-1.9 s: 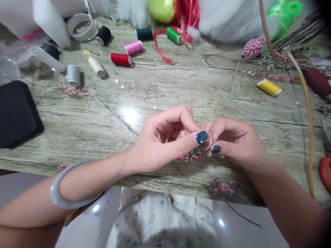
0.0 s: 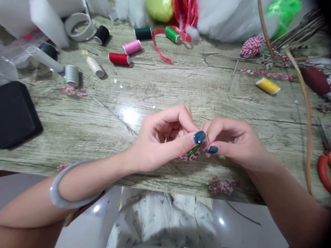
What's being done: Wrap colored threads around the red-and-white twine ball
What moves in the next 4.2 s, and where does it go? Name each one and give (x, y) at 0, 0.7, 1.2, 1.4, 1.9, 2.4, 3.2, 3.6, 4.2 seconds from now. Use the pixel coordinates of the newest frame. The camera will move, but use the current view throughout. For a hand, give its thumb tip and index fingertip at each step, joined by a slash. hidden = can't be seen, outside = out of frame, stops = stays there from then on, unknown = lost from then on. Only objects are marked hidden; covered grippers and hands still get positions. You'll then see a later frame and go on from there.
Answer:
left hand: (214, 146)/(191, 145) (212, 142)/(190, 142) (212, 139)/(196, 142) (212, 139)/(199, 140) (214, 139)/(195, 141) (215, 141)/(198, 141) (217, 145)/(206, 145) (214, 146)/(206, 148) (215, 148)/(203, 148)
right hand: (206, 149)/(209, 149) (206, 149)/(209, 150) (205, 150)/(208, 148) (205, 149)/(209, 148) (206, 149)/(209, 148) (206, 151)/(209, 147) (206, 152)/(207, 149) (215, 135)/(212, 132) (212, 140)/(211, 134)

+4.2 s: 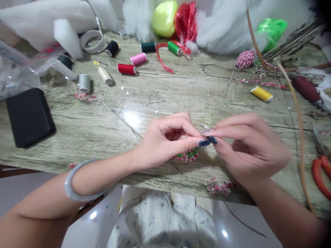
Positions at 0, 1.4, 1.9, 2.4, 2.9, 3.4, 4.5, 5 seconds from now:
red-and-white twine ball with colored bands: (187, 154) (184, 155) (183, 157) (181, 154) (181, 150) (181, 149) (185, 136) (187, 134)
left hand: (209, 146)/(200, 147) (207, 147)/(202, 143) (205, 139)/(219, 140) (207, 145)/(205, 145) (205, 138)/(200, 134) (200, 127)/(193, 128) (197, 111)/(190, 113) (196, 109)/(187, 108)
right hand: (208, 141)/(206, 135) (250, 96)/(239, 101) (252, 92)/(222, 86) (222, 103)/(213, 90) (202, 137)/(199, 139) (208, 131)/(206, 133) (220, 130)/(216, 133) (213, 134)/(211, 138)

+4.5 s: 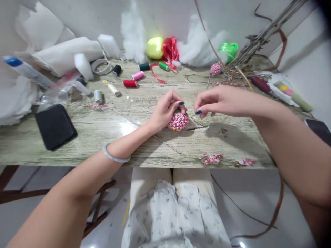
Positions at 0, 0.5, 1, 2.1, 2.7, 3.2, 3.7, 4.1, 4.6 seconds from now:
red-and-white twine ball with colored bands: (178, 120) (179, 119) (179, 118) (180, 115) (181, 117) (189, 120) (194, 123) stops
left hand: (183, 101)/(180, 105) (182, 100)/(177, 102) (181, 101)/(179, 103) (171, 104)/(168, 108) (173, 101)/(171, 105) (177, 101)/(174, 104) (178, 104)/(177, 106) (180, 104)/(180, 105) (182, 99)/(182, 101)
right hand: (199, 112)/(198, 115) (199, 119)/(197, 122) (192, 127)/(190, 130) (188, 121)/(188, 122) (188, 113)/(186, 114) (189, 110)/(187, 112) (196, 110)/(194, 112) (196, 112)/(194, 113) (197, 113)/(193, 114)

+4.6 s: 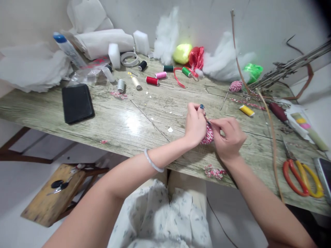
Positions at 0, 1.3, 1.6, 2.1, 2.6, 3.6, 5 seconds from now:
red-and-white twine ball with colored bands: (207, 134) (200, 133) (199, 136) (193, 137) (191, 134) (187, 140) (180, 130)
left hand: (200, 106)/(200, 109) (197, 117)/(197, 122) (192, 126)/(195, 128) (184, 128)/(187, 127) (185, 122)/(188, 123) (181, 131)/(185, 128) (174, 118)/(176, 120)
right hand: (212, 123)/(208, 123) (210, 126)/(206, 127) (209, 132)/(203, 132) (204, 135)/(200, 135) (200, 128)/(197, 129) (199, 139)/(195, 141) (193, 128)/(188, 130)

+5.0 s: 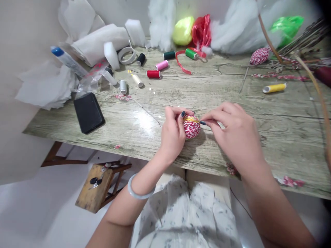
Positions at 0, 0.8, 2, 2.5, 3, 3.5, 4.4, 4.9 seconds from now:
red-and-white twine ball with colored bands: (191, 127) (194, 127) (193, 127) (195, 128) (194, 128) (191, 126) (184, 127) (181, 121)
left hand: (183, 114)/(185, 114) (189, 113)/(190, 114) (188, 113)/(190, 114) (189, 116)/(191, 117) (188, 114)/(192, 111) (201, 133)/(195, 115) (200, 139)/(176, 106) (193, 131)/(177, 101)
right hand: (207, 121)/(201, 124) (202, 116)/(199, 117) (197, 118)/(199, 116) (203, 113)/(202, 116) (205, 115)/(206, 120) (199, 117)/(201, 120) (211, 106)/(204, 105) unknown

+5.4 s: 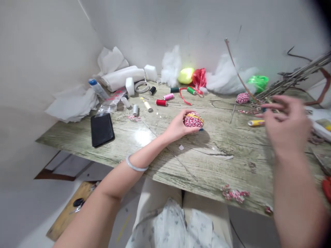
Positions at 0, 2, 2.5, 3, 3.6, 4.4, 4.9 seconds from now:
red-and-white twine ball with colored bands: (193, 122) (188, 117) (189, 119) (193, 125) (194, 131) stops
left hand: (200, 129)/(195, 114) (191, 120)/(187, 113) (193, 123)/(188, 114) (199, 135)/(194, 116) (200, 141)/(197, 121) (200, 144)/(199, 121) (200, 143)/(201, 121)

